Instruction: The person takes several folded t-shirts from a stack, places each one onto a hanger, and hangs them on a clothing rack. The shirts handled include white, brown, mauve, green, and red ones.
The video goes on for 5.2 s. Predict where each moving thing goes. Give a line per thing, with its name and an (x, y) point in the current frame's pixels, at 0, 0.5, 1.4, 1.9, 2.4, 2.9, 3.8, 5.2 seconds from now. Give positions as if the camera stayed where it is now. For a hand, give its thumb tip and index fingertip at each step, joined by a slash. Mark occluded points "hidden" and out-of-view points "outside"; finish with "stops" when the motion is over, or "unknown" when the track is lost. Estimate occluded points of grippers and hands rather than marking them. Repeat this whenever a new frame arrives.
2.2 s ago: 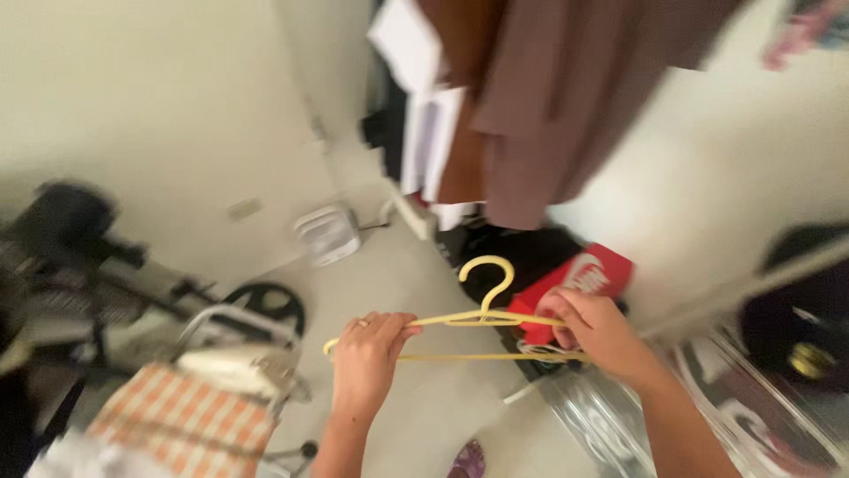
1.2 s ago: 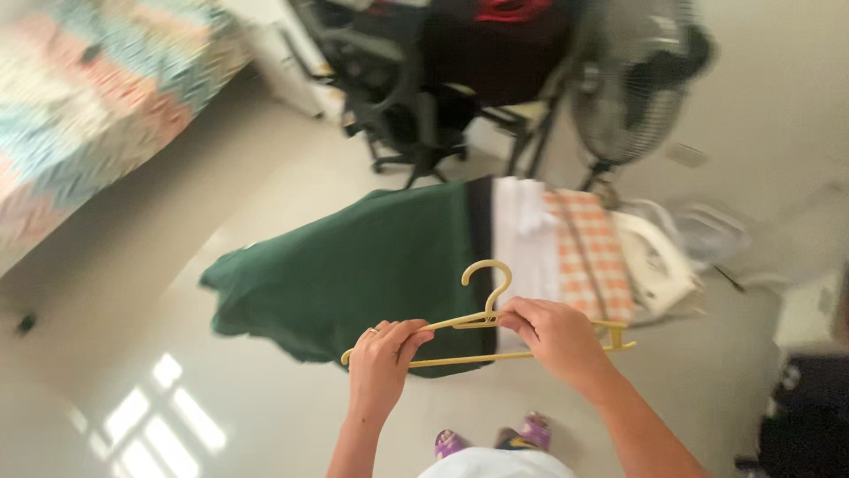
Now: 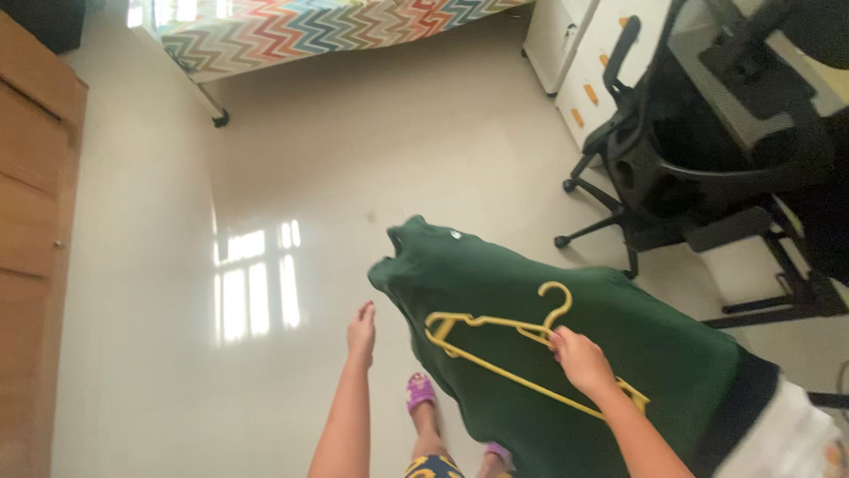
yellow plastic hanger: (533, 349) (539, 359) (543, 304) (448, 184) (426, 205) (512, 145) outside outside
green Nike t-shirt: (564, 352) (564, 352) (547, 346) (546, 334) (548, 307) (537, 342) (611, 367) outside
left hand: (371, 304)/(371, 300) (381, 273)/(367, 281) (371, 260)/(371, 269) (395, 262)/(392, 266) (426, 291)/(420, 297) (373, 306)/(359, 314) (499, 358)/(490, 338) outside
right hand: (555, 334)/(558, 346) (559, 345)/(561, 361) (569, 296)/(568, 306) (428, 218)/(459, 185) (422, 218)/(417, 204) (511, 217)/(519, 180) outside outside

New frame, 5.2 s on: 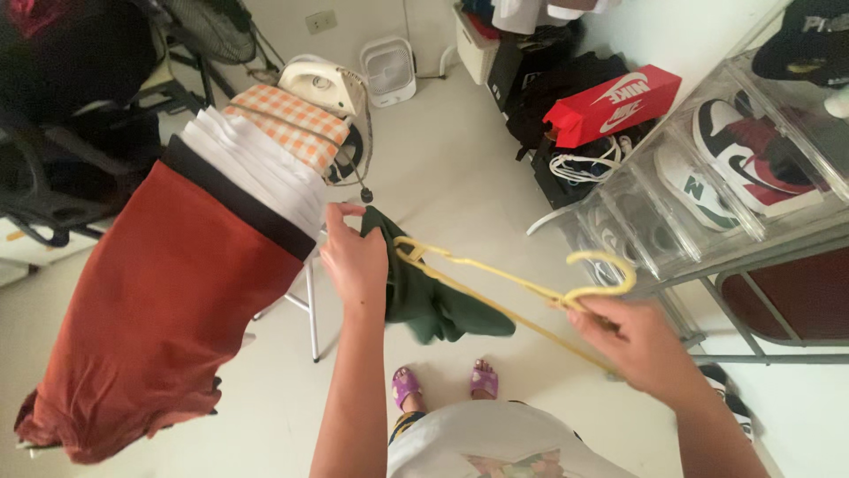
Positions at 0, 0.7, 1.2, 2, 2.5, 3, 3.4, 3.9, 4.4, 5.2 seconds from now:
yellow plastic hanger: (537, 303) (480, 298) (482, 252) (392, 240) (215, 200) (219, 122) (263, 22) outside outside outside
green Nike t-shirt: (424, 299) (403, 217) (442, 258) (341, 285) (312, 288) (310, 266) (302, 195) (249, 152) (296, 142) (343, 150)
left hand: (370, 233)/(357, 214) (454, 251)/(459, 228) (424, 242)/(430, 209) (297, 221)/(300, 206) (105, 220)/(107, 209) (125, 175)/(113, 166) outside outside outside (283, 3)/outside
right hand: (575, 322)/(569, 309) (475, 295)/(475, 297) (477, 257)/(469, 258) (430, 282)/(401, 274) (507, 257)/(508, 245) (361, 131)/(356, 105) outside outside unknown

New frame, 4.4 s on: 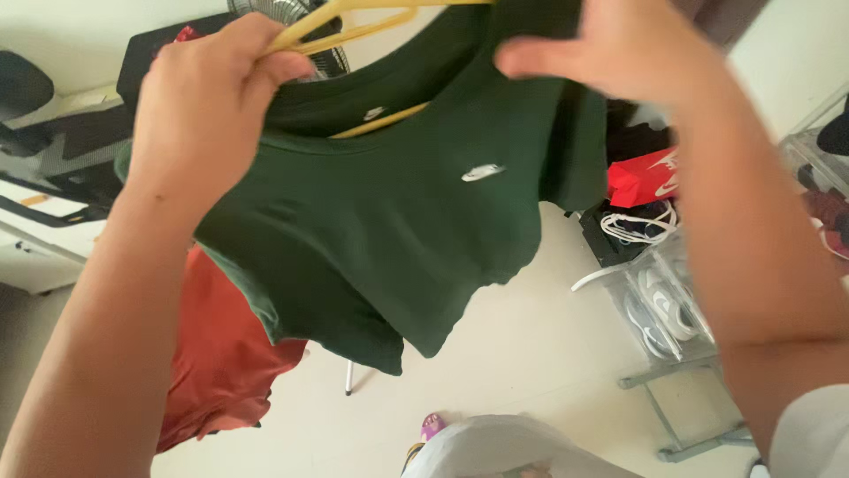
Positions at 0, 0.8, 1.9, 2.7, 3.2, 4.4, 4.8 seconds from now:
yellow plastic hanger: (365, 20) (448, 67) (772, 16) outside outside outside outside
green Nike t-shirt: (391, 206) (427, 211) (646, 191) (724, 67) outside outside outside
left hand: (307, 51)/(285, 41) (389, 87)/(380, 72) (597, 21)/outside outside outside outside outside

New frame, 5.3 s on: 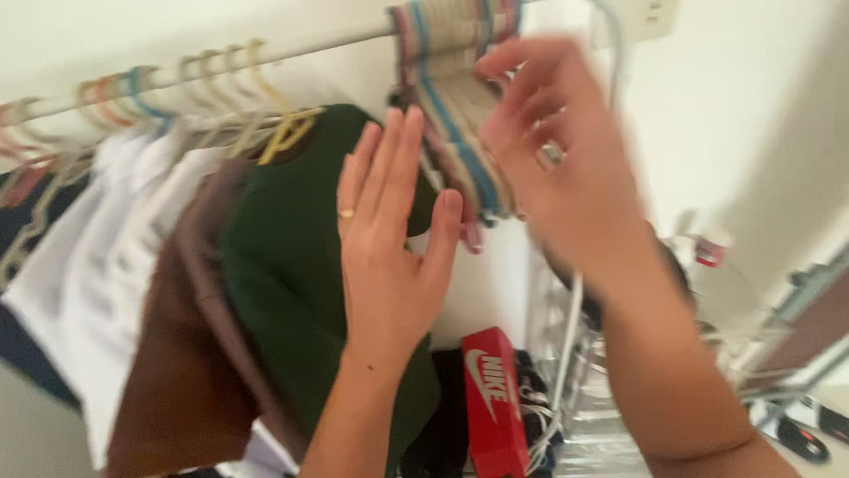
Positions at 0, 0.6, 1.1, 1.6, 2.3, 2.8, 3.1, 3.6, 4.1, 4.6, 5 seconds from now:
blue plastic hanger: (585, 116) (578, 114) (660, 186) (602, 389) outside outside outside outside outside outside outside
left hand: (446, 195)/(414, 127) (583, 164)/(538, 103) (644, 299)/(601, 264) (604, 447)/(550, 439) outside unknown
right hand: (494, 139)/(499, 83) (557, 86)/(551, 113) (678, 195)/(646, 211) (648, 367)/(640, 384) outside outside outside outside outside outside outside

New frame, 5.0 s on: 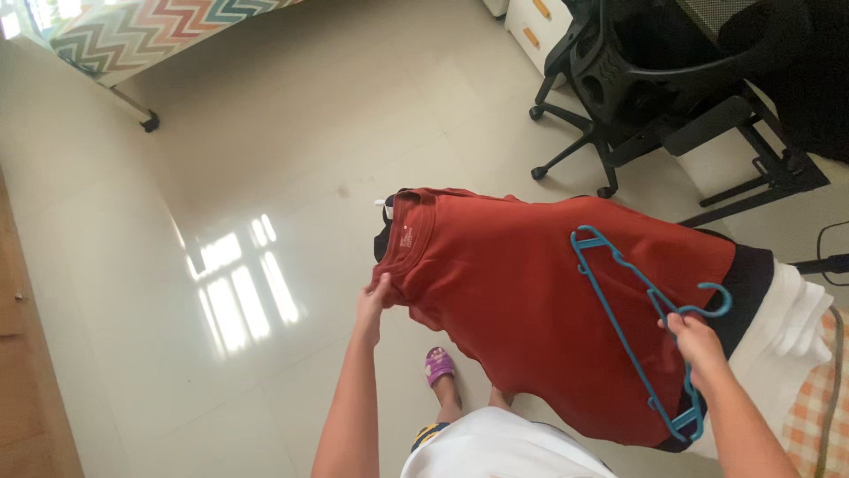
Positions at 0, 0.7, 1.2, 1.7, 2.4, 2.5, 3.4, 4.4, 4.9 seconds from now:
blue plastic hanger: (647, 323) (768, 336) (618, 287) (496, 258) (541, 207) (543, 211) outside outside outside
red t-shirt: (550, 305) (559, 308) (556, 311) (575, 313) (512, 312) (510, 319) (548, 420) outside outside
left hand: (383, 276)/(384, 280) (340, 309)/(356, 317) (397, 313)/(395, 330) (430, 281)/(425, 293) (368, 313)/(380, 306) (359, 316)/(371, 310) (405, 331)/(411, 332) outside outside
right hand: (675, 311)/(665, 320) (807, 329)/(780, 334) (633, 281)/(639, 275) (490, 250)/(499, 243) (536, 207)/(567, 190) (539, 209)/(563, 203) outside outside outside

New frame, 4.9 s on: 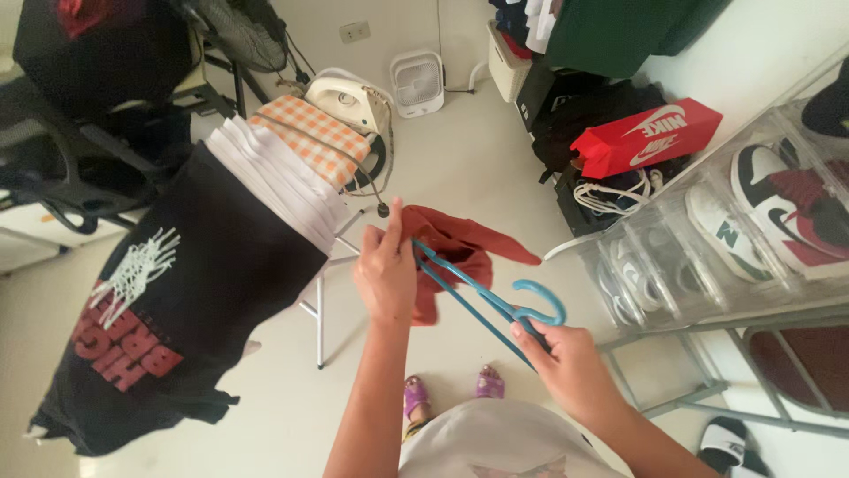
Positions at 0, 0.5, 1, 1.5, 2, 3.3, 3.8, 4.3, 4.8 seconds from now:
blue plastic hanger: (501, 308) (486, 293) (515, 265) (504, 278) (358, 204) (444, 157) (489, 107) (471, 99) (416, 124)
red t-shirt: (448, 252) (434, 235) (438, 218) (433, 271) (390, 288) (394, 249) (403, 240) (384, 237) (414, 233)
left hand: (405, 241)/(399, 202) (460, 262)/(466, 224) (504, 274)/(501, 232) (430, 254)/(430, 228) (290, 219)/(286, 198) (273, 236)/(250, 200) (157, 183)/(155, 190) (128, 143)/(115, 148) (392, 138)/(379, 117)
right hand: (514, 334)/(514, 333) (490, 307)/(501, 320) (505, 272)/(502, 277) (517, 259)/(481, 251) (530, 315)/(525, 292) (503, 155)/(519, 139) (547, 107)/(563, 107) (533, 103)/(538, 95) (500, 130)/(501, 84)

